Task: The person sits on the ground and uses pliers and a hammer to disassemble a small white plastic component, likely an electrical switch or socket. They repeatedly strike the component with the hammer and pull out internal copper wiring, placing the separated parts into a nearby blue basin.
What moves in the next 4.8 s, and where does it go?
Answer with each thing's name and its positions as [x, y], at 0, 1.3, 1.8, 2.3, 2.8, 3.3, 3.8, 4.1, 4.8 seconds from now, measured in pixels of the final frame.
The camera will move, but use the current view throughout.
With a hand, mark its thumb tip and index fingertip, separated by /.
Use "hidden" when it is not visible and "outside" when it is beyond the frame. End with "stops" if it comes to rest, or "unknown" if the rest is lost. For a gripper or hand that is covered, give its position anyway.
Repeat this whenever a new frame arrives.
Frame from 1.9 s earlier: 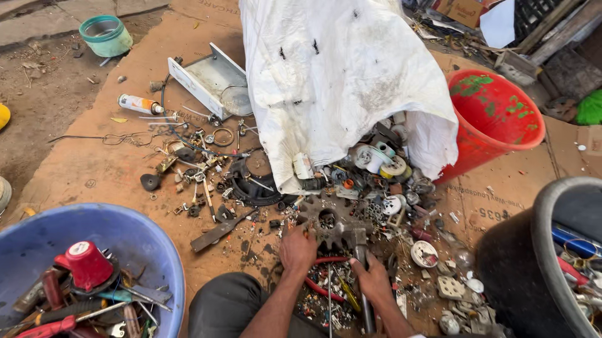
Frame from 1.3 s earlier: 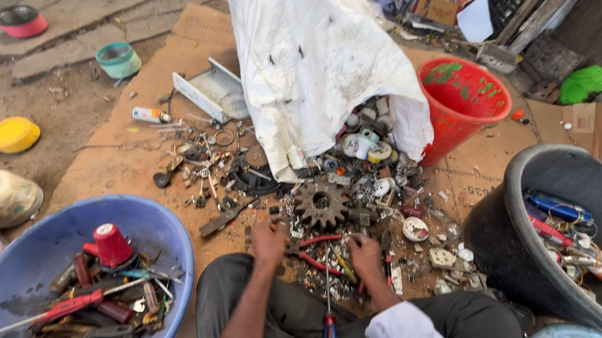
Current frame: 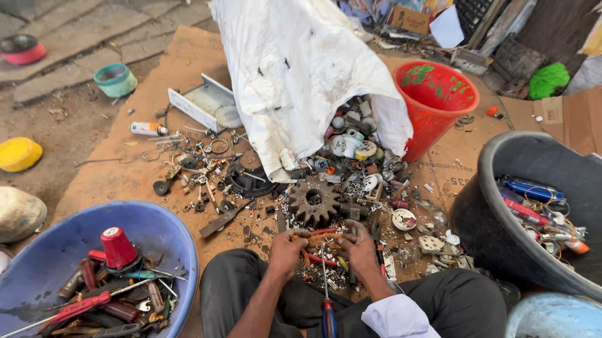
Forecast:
small dark coil core: [294, 237] [342, 269] [341, 265] [333, 257] [333, 270] [333, 251] [333, 248] [328, 248] [301, 236]
bundle of copper wire: [320, 236] [343, 262] [343, 265] [336, 262] [337, 283] [341, 254] [339, 251] [331, 258] [420, 233]
left hand: [305, 241]/[310, 236] [350, 275]/[346, 259] [348, 273]/[339, 258] [332, 254]/[334, 245] [333, 254]/[337, 251] [339, 257]/[337, 245] [334, 251]/[331, 240] [333, 247]/[332, 241] [299, 224]/[302, 229]
right hand: [340, 242]/[342, 231] [352, 259]/[349, 252] [354, 269]/[350, 261] [351, 279]/[345, 256] [345, 271]/[342, 256] [346, 251]/[341, 244] [341, 251]/[337, 246] [338, 248]/[332, 242] [435, 231]/[430, 225]

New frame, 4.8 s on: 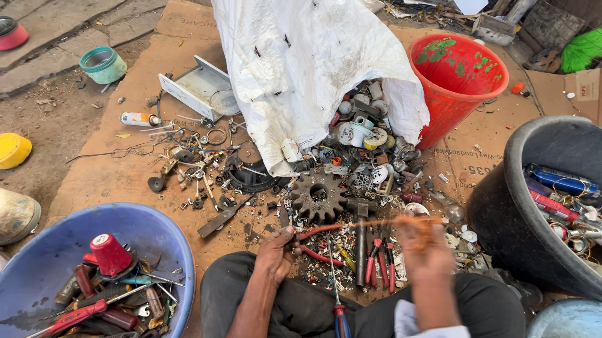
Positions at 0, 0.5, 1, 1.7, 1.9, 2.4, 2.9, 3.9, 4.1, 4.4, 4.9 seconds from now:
small dark coil core: [292, 239] [288, 238] [308, 238] [313, 242] [304, 234] [309, 236] [356, 256] [330, 250] [328, 245] [345, 251] [343, 252]
bundle of copper wire: [420, 230] [372, 246] [323, 262] [366, 244] [396, 242] [391, 257] [400, 278] [351, 262] [360, 254] [363, 261] [359, 261]
left hand: [288, 227]/[292, 231] [287, 225]/[290, 229] [304, 233]/[308, 230] [308, 233]/[314, 234] [299, 229]/[307, 227] [308, 234]/[309, 224] [360, 269]/[362, 264] [332, 250]/[331, 243] [332, 246]/[328, 236] [346, 257]/[344, 239] [347, 262]/[346, 251]
right hand: [437, 228]/[432, 222] outside/[591, 248] [329, 253]/[329, 243] [375, 228]/[366, 228] [404, 221]/[397, 221] [395, 237]/[389, 233] [399, 258]/[388, 249] [343, 272]/[347, 252] [349, 255]/[348, 254] [364, 235]/[359, 239] [359, 237]/[357, 241]

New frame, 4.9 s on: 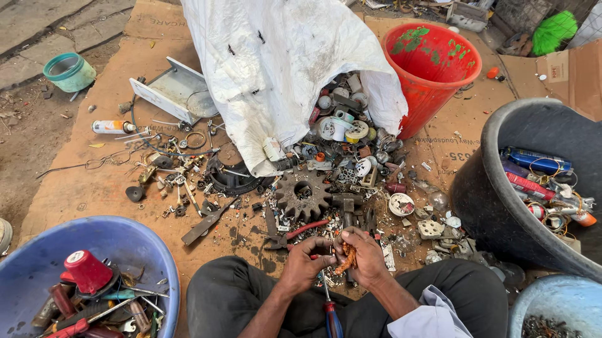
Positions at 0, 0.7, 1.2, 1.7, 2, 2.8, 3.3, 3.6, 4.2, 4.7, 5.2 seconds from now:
small dark coil core: [331, 250] [316, 243] [310, 239] [304, 234] [308, 239] [320, 249] [315, 243] [319, 246] [314, 243] [315, 243] [320, 245]
bundle of copper wire: [347, 257] [369, 245] [469, 228] hidden hidden [331, 249] [348, 246] [358, 253] [358, 241] [352, 250] [371, 248]
left hand: [335, 260]/[334, 248] [320, 250]/[317, 238] [312, 245]/[310, 232] [305, 242]/[303, 228] [310, 247]/[308, 233] [323, 259]/[319, 243] [319, 252]/[316, 240] [320, 254]/[317, 243] [315, 252]/[313, 238] [318, 251]/[315, 240] [323, 253]/[320, 241]
right hand: [346, 233]/[344, 237] [372, 218]/[373, 223] [495, 206]/[489, 215] outside [570, 261]/[558, 254] [332, 251]/[329, 250] [345, 243]/[341, 243] [356, 231]/[354, 229] [353, 240]/[354, 230] [355, 229]/[346, 231] [371, 223]/[364, 224]

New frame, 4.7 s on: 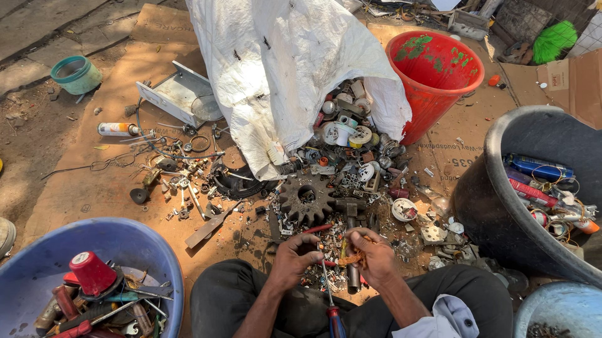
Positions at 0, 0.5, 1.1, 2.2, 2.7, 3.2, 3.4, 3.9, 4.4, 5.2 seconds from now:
small dark coil core: [319, 247] [324, 249] [314, 243] [337, 256] [334, 259] [312, 246] [317, 244] [314, 238] [332, 250] [337, 254]
bundle of copper wire: [356, 254] [375, 253] [410, 239] [367, 268] [387, 235] [337, 259] [342, 257] [345, 252] [362, 258] [366, 266]
left hand: [322, 255]/[319, 244] [326, 257]/[324, 246] [316, 249]/[314, 238] [344, 267]/[342, 239] [330, 257]/[334, 254] [308, 239]/[310, 228] [317, 246]/[316, 239] [312, 241]/[320, 236] [329, 253]/[334, 244] [333, 258]/[336, 257]
right hand: [359, 234]/[350, 235] [375, 228]/[368, 229] [421, 212]/[415, 214] [368, 242]/[360, 241] [373, 228]/[377, 218] [320, 265]/[322, 261] [326, 257]/[327, 253] [332, 247]/[329, 250] [367, 229]/[360, 239] [363, 233]/[358, 246]

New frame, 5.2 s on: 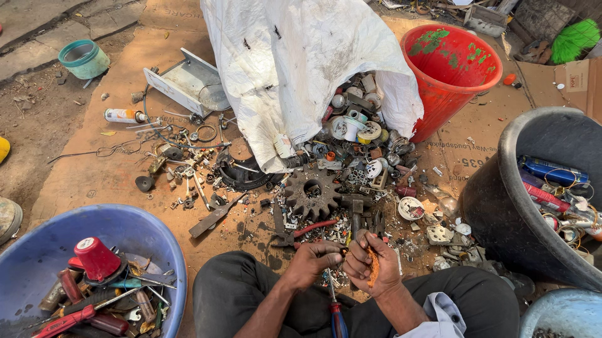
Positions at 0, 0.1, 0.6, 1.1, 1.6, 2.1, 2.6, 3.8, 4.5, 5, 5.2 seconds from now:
small dark coil core: [342, 252] [341, 249] [334, 245] [332, 242] [323, 238] [297, 226] [319, 232] [307, 227] [328, 242] [316, 232] [317, 236]
bundle of copper wire: [373, 266] [373, 266] [349, 263] [348, 254] [363, 246] [409, 233] [331, 264] [356, 242] [351, 244] [356, 247] [361, 244]
left hand: [339, 255]/[342, 254] [335, 253]/[337, 254] [332, 252]/[328, 249] [331, 245]/[330, 240] [322, 240]/[322, 235] [296, 227]/[296, 224] [316, 235]/[315, 227] [303, 229]/[302, 223] [326, 241]/[327, 241] [313, 232]/[314, 234] [314, 234]/[315, 236]
right hand: [372, 232]/[366, 245] [370, 234]/[365, 247] [348, 238]/[345, 239] [340, 251]/[339, 243] [356, 239]/[355, 235] [397, 225]/[397, 221] [331, 245]/[327, 241] [341, 241]/[342, 240] [345, 238]/[353, 234] [348, 236]/[361, 236] [359, 231]/[368, 234]

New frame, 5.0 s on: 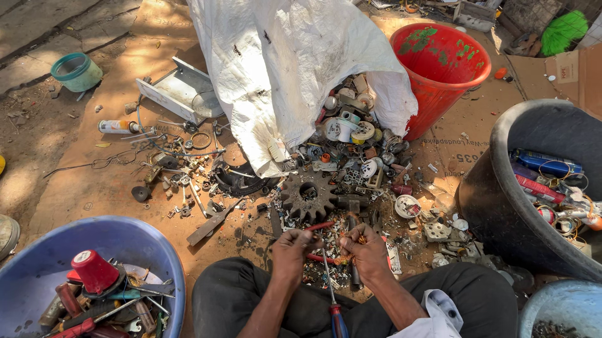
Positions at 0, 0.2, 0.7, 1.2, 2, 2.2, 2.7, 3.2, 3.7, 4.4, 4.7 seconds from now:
small dark coil core: [311, 235] [313, 239] [301, 230] [311, 235] [320, 241] [320, 241] [318, 240] [320, 240] [312, 235] [323, 242] [308, 237]
bundle of copper wire: [352, 248] [357, 244] [401, 229] [405, 234] [334, 247] [334, 247] [340, 249] [349, 241] [357, 241] stops
left hand: [308, 235]/[310, 236] [310, 237]/[310, 239] [296, 230]/[297, 231] [308, 237]/[308, 235] [315, 241]/[316, 240] [313, 239]/[315, 238] [313, 239]/[311, 241] [317, 241]/[315, 244] [309, 236]/[309, 239] [321, 244]/[319, 246] [303, 231]/[306, 236]
right hand: [344, 236]/[356, 237] [354, 232]/[364, 234] [405, 213]/[414, 217] [410, 221]/[416, 214] [321, 256]/[318, 242] [325, 246]/[322, 247] [336, 244]/[332, 246] [349, 231]/[343, 228] [364, 222]/[363, 220] [356, 227]/[352, 228] [359, 224]/[355, 223]

